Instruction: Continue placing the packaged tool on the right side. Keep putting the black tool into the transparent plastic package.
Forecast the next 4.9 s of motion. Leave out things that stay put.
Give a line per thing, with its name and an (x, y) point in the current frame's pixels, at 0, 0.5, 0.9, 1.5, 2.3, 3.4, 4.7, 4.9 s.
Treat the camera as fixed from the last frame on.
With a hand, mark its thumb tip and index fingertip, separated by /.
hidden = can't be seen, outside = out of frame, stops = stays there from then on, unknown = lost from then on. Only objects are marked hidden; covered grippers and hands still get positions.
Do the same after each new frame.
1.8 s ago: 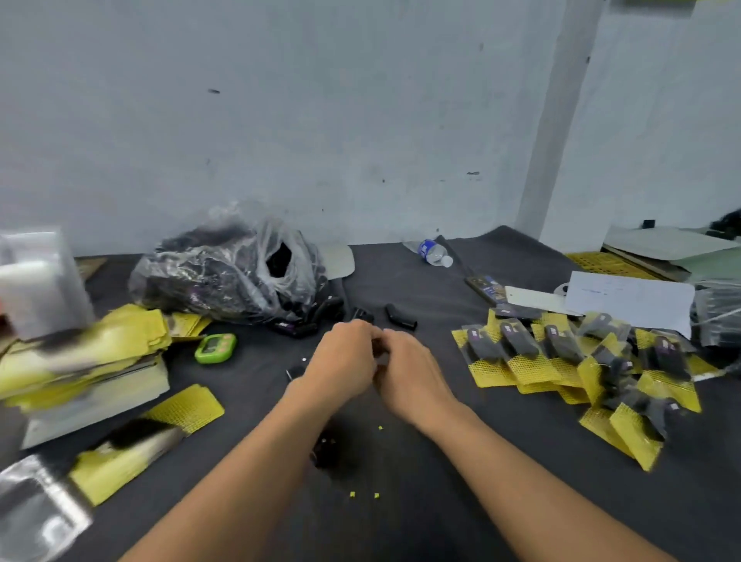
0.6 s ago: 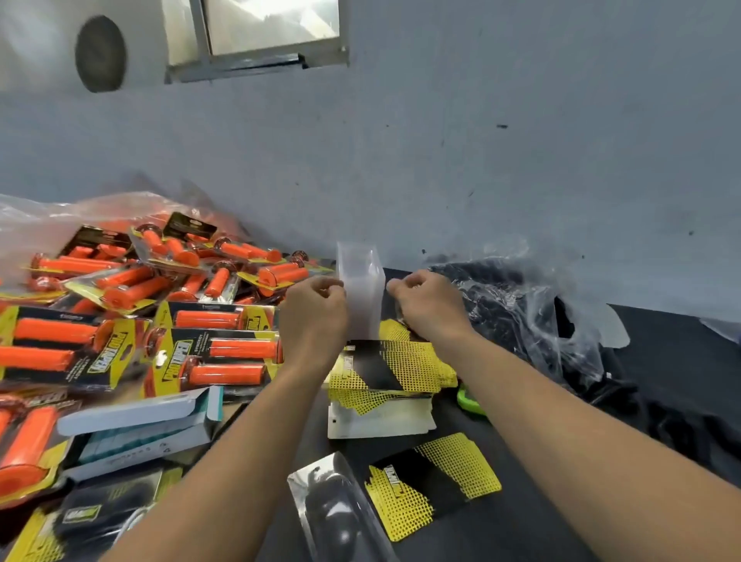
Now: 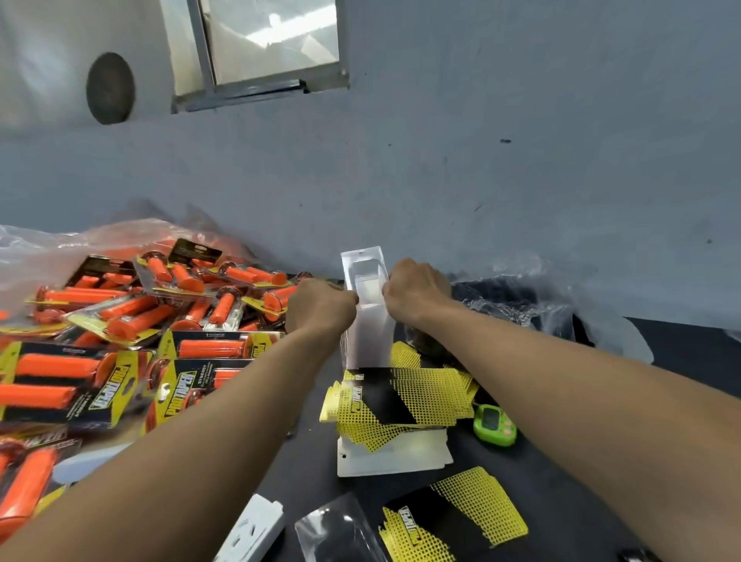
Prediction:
clear plastic blister shell: (366, 276) (414, 336) (548, 496) (601, 521) (635, 540) (640, 546) (602, 530) (612, 539)
left hand: (353, 296)/(352, 306) (390, 278)/(371, 257) (499, 463)/(497, 444) (559, 486)/(551, 472) (584, 502)/(586, 470) (600, 487)/(634, 503) (558, 460)/(607, 491) (568, 467)/(616, 495)
right hand: (396, 287)/(399, 296) (435, 310)/(439, 356) (602, 539)/(606, 559) outside (662, 550)/(646, 525) (692, 528)/(683, 546) (706, 523)/(683, 486) (713, 536)/(692, 496)

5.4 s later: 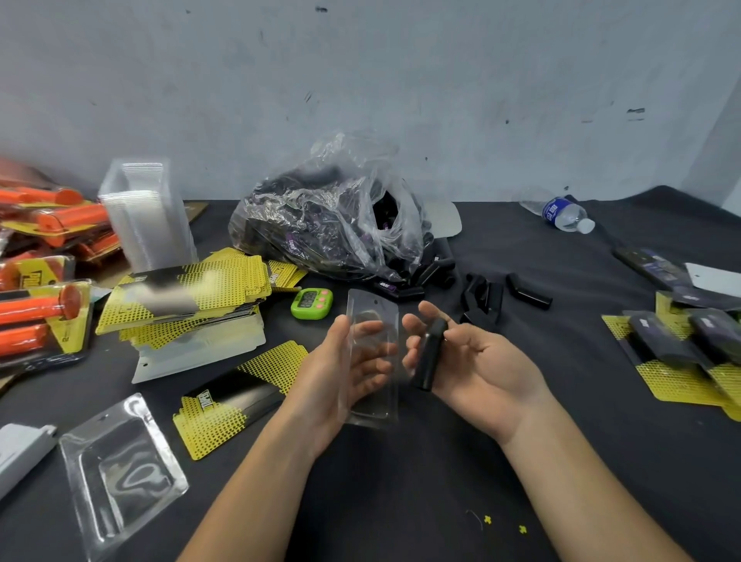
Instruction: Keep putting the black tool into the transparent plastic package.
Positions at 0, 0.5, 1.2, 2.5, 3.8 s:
clear plastic blister shell: (370, 358) (374, 360) (376, 360) (416, 347) (381, 339)
black angled tool: (430, 353) (438, 357) (401, 340) (414, 336) (399, 331)
left hand: (346, 315)/(385, 330) (349, 317)/(389, 334) (343, 317)/(386, 330) (398, 368)/(409, 321) (400, 354)/(332, 300)
right hand: (437, 338)/(416, 305) (451, 357)/(426, 321) (411, 355)/(403, 348) (401, 351)/(400, 323) (395, 356)/(387, 329)

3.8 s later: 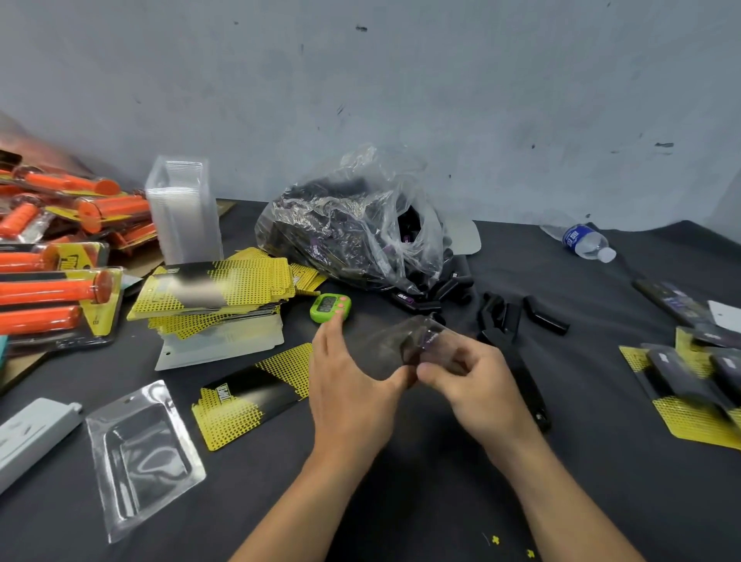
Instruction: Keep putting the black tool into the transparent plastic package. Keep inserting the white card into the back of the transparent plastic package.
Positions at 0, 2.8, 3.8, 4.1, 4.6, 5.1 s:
clear plastic blister shell: (399, 349) (423, 411) (392, 374) (391, 369) (388, 368) (374, 354)
black angled tool: (418, 343) (398, 401) (384, 359) (388, 360) (384, 360) (377, 354)
yellow and black card with white back: hidden (381, 297) (474, 411) (416, 412) (430, 409) (427, 413)
left hand: (417, 365)/(354, 307) (351, 368)/(378, 362) (398, 381)/(361, 351) (381, 379)/(361, 350) (379, 383)/(364, 347) (381, 384)/(356, 337)
right hand: (413, 367)/(406, 340) (417, 287)/(390, 277) (463, 393)/(442, 383) (422, 439)/(416, 420) (426, 433)/(441, 416) (420, 441)/(432, 414)

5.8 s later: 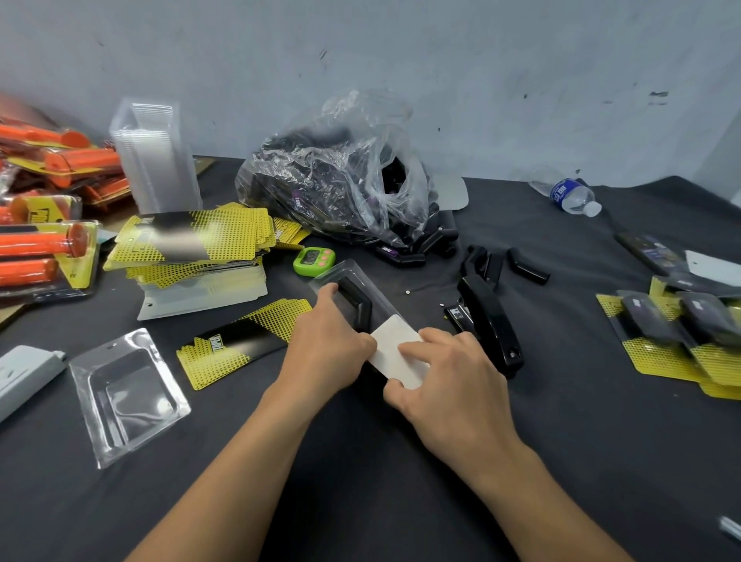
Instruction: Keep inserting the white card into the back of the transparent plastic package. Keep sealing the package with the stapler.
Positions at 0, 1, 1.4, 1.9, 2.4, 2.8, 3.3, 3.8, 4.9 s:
clear plastic blister shell: (354, 301) (393, 303) (389, 298) (386, 339) (394, 331) (397, 302) (402, 286) (391, 291) (365, 296)
black angled tool: (358, 302) (399, 285) (392, 263) (394, 272) (397, 282) (399, 289) (398, 284) (385, 274) (355, 279)
yellow and black card with white back: (402, 353) (406, 376) (393, 348) (385, 343) (394, 332) (394, 308) (402, 288) (391, 292) (365, 297)
black stapler: (487, 323) (487, 323) (487, 323) (487, 323) (487, 323) (487, 323) (487, 323) (487, 323) (465, 330)
left hand: (361, 333)/(333, 278) (379, 327)/(367, 291) (376, 291)/(368, 317) (376, 306)/(375, 295) (336, 276)/(351, 291) (408, 310)/(411, 328) (400, 333)/(420, 299) (389, 292)/(398, 289) (365, 302)/(355, 275)
right hand: (392, 382)/(405, 367) (420, 337)/(425, 361) (400, 364)/(390, 355) (398, 342)/(419, 395) (430, 350)/(419, 355) (395, 360)/(400, 361) (427, 341)/(422, 330) (419, 327)/(409, 332) (443, 339)/(460, 327)

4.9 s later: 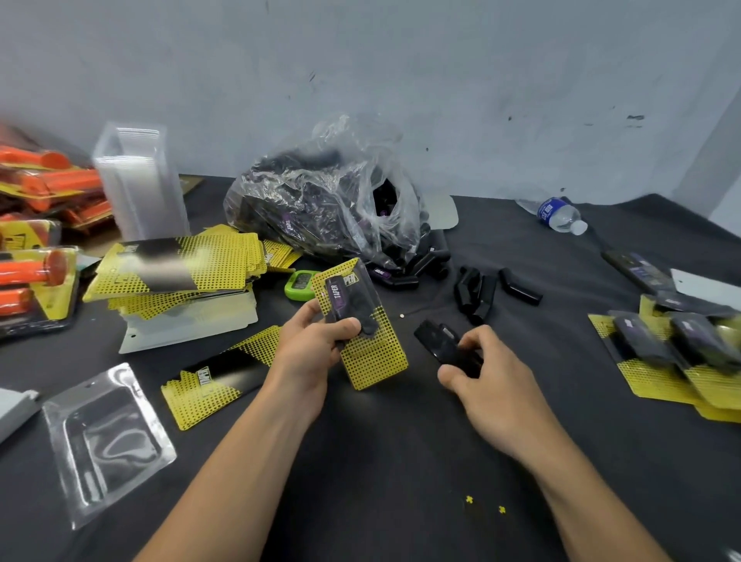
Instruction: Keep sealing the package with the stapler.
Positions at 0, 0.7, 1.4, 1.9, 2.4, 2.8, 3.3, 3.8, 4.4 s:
clear plastic blister shell: (359, 323) (337, 296) (357, 288) (352, 284) (368, 289) (376, 291) stops
black angled tool: (348, 306) (321, 282) (343, 278) (334, 274) (355, 282) (362, 286) stops
yellow and black card with white back: (359, 324) (339, 298) (359, 290) (353, 287) (369, 291) (377, 293) stops
black stapler: (461, 356) (412, 379) (405, 386) (406, 382) (412, 387) stops
left hand: (358, 330)/(348, 301) (334, 302)/(321, 283) (353, 306)/(341, 267) (347, 304)/(335, 267) (364, 310)/(357, 273) (374, 313)/(365, 273) (376, 314)/(367, 272) (372, 315)/(366, 273) (379, 314)/(368, 275)
right hand: (439, 367)/(457, 355) (393, 404)/(396, 368) (381, 416)/(390, 363) (385, 422)/(392, 358) (389, 418)/(394, 356) (390, 405)/(395, 356) (390, 399)/(396, 356) (391, 399)/(395, 355) (396, 394)/(396, 357)

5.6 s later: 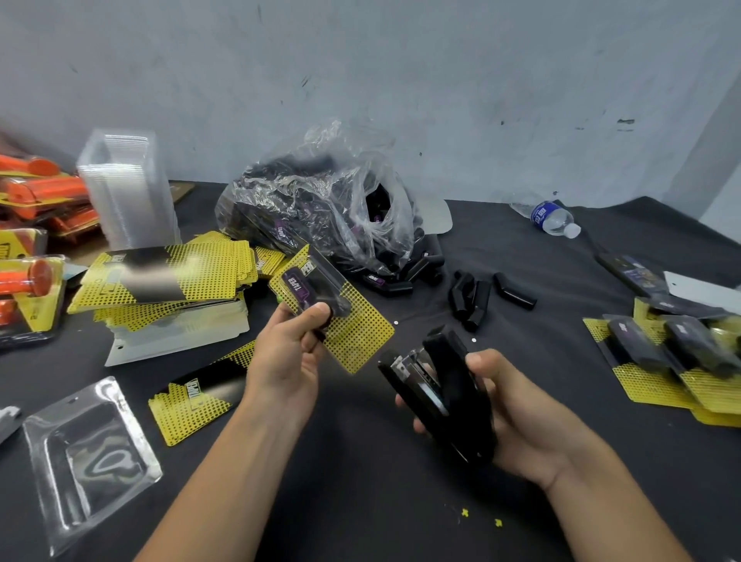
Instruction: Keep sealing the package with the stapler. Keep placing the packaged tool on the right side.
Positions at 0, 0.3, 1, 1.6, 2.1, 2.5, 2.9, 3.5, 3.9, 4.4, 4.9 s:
clear plastic blister shell: (331, 308) (338, 312) (337, 314) (410, 332) (444, 293) (440, 294) (431, 300) (535, 307) (675, 341) (681, 331) hidden
black angled tool: (315, 293) (322, 295) (324, 296) (413, 312) (449, 283) (445, 289) (437, 290) (544, 286) (684, 317) (678, 326) hidden
yellow and black card with white back: (332, 311) (340, 314) (338, 316) (410, 333) (443, 293) (439, 293) (429, 302) (534, 312) (672, 345) (680, 339) hidden
black stapler: (446, 396) (439, 406) (431, 407) (441, 411) stops
left hand: (329, 311)/(318, 291) (336, 313)/(325, 292) (338, 316)/(326, 295) (407, 318)/(413, 306) (414, 345)/(417, 345) (420, 339)/(416, 342) (409, 336)/(424, 340) (539, 289)/(537, 282) (641, 325)/(650, 322) (638, 329)/(649, 305) (346, 165)/(347, 220)
right hand: (454, 357)/(404, 380) (437, 364)/(394, 396) (426, 370)/(415, 390) (433, 336)/(418, 342) (460, 322)/(444, 323) (433, 342)/(418, 324) (429, 342)/(423, 331) (557, 337)/(578, 281) (735, 360)/(727, 340) (683, 355)/(670, 325) (379, 263)/(355, 274)

